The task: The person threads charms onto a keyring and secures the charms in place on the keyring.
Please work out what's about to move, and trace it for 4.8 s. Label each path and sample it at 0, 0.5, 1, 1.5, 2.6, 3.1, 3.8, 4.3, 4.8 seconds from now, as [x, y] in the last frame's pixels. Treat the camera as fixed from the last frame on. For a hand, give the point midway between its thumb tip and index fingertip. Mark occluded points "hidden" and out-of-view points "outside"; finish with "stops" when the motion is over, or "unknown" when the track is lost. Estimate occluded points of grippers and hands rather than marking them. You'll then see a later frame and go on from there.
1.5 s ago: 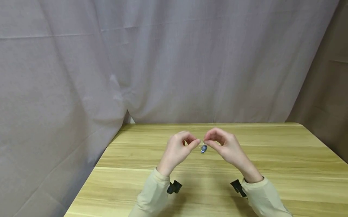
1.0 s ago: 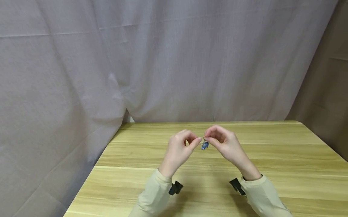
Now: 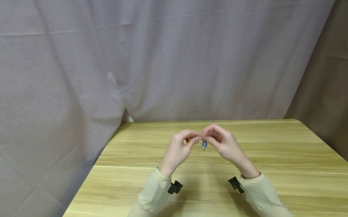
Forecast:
metal keyring: [199, 140] [199, 142] [201, 138] [200, 138] [206, 139] [201, 138] [198, 137] [198, 138] [203, 131]
blue figure charm with chain: [204, 145] [206, 146] [209, 145] [208, 145] [211, 142] [208, 147] [207, 147] [208, 148] [212, 145]

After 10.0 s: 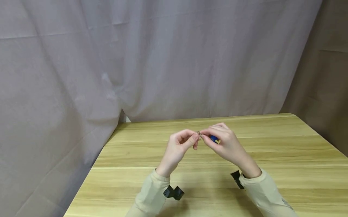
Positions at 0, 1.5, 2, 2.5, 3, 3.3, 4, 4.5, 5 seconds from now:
metal keyring: [198, 134] [197, 135] [198, 136] [199, 134] [199, 134] [199, 135] [199, 136] [204, 131] [201, 134]

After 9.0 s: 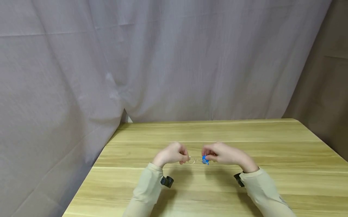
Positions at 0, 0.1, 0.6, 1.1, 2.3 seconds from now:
metal keyring: [191, 160] [193, 161] [193, 170] [195, 178] [194, 179]
blue figure charm with chain: [206, 160] [206, 162] [206, 171] [207, 177] [207, 177]
left hand: [194, 159] [194, 161] [195, 170] [196, 176] [195, 178]
right hand: [210, 156] [210, 160] [211, 169] [213, 174] [215, 175]

